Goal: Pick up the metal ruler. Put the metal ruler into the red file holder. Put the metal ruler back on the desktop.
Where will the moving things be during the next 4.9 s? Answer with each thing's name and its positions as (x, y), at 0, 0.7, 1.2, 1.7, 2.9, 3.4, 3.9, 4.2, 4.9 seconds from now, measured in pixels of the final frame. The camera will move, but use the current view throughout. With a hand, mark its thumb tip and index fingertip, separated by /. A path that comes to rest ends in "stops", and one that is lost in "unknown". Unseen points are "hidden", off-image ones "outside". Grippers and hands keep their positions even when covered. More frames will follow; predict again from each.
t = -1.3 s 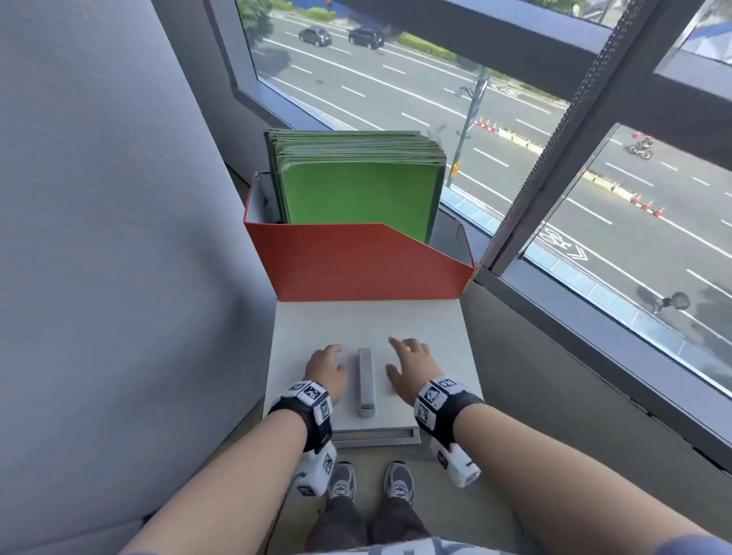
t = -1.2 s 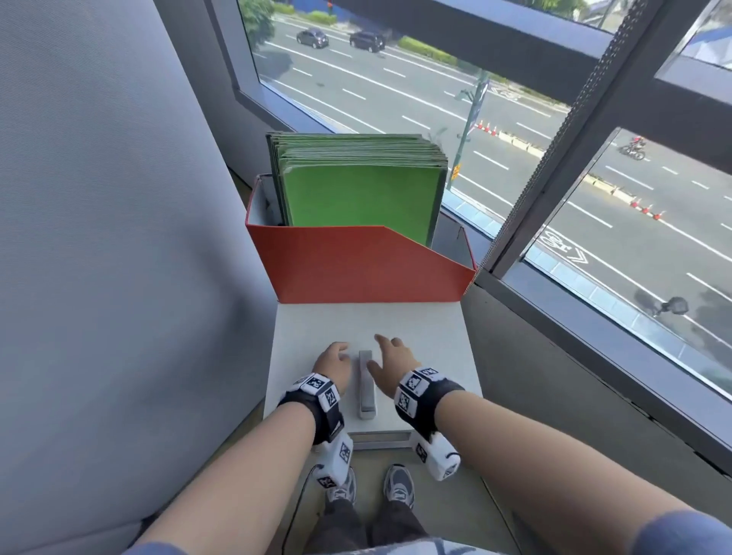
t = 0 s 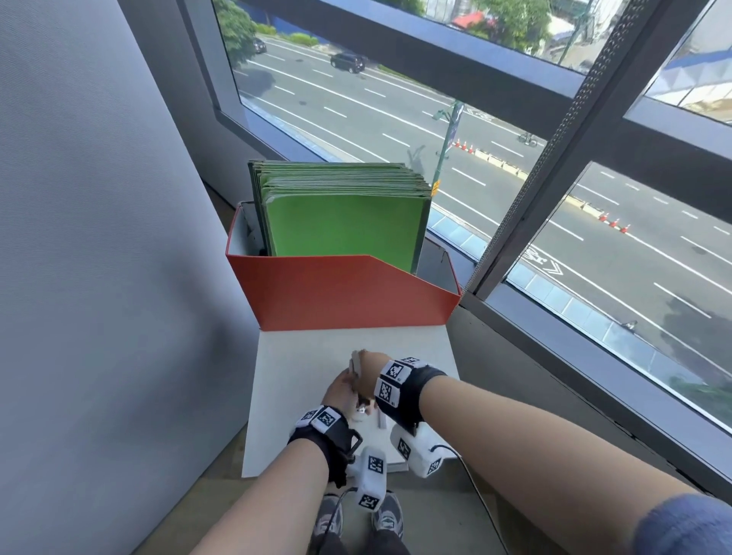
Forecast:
small strip of metal staples: (381, 419) (381, 419) (381, 419) (384, 410) (355, 373) (355, 385) hidden hidden hidden
left hand: (356, 377)/(363, 372) (339, 407)/(354, 396) (337, 400)/(353, 389) (343, 400)/(355, 390) (346, 390)/(359, 391) (347, 386)/(363, 395) (347, 389)/(363, 382) (343, 398)/(359, 394) (357, 401)/(372, 389)
right hand: (354, 383)/(356, 381) (342, 325)/(355, 323) (365, 347)/(373, 342) (380, 427)/(385, 398) (360, 380)/(353, 372) (360, 385)/(352, 380) (361, 402)/(358, 404) (367, 357)/(366, 357) (369, 313)/(369, 315)

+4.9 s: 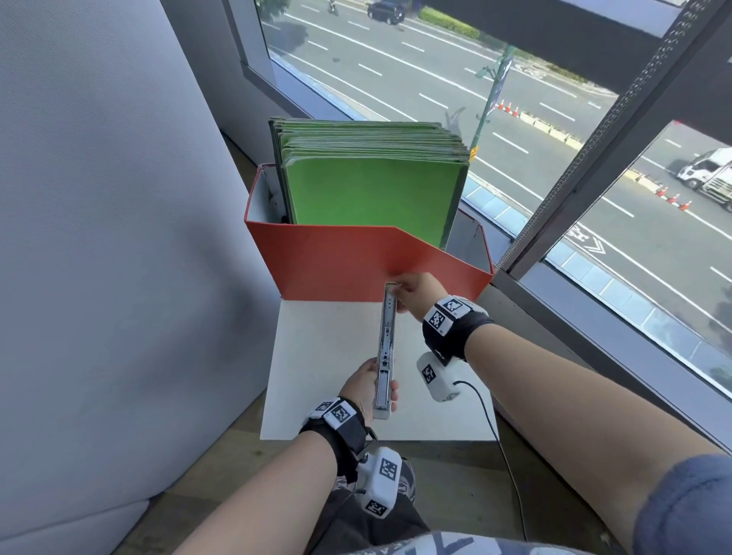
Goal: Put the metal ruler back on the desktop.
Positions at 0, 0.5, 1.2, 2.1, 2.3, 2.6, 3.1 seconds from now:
light gray stapler: (385, 355) (387, 371) (384, 364) (373, 318) stops
left hand: (375, 377)/(390, 366) (376, 335)/(398, 356) (392, 352)/(397, 357) (363, 309)/(353, 312) (360, 306)/(353, 325) (361, 307)/(353, 326) (365, 311)/(355, 329)
right hand: (391, 289)/(392, 290) (390, 371)/(385, 359) (389, 378)/(389, 378) (392, 313)/(397, 323) (394, 300)/(403, 319) (390, 300)/(398, 318) (393, 300)/(396, 314)

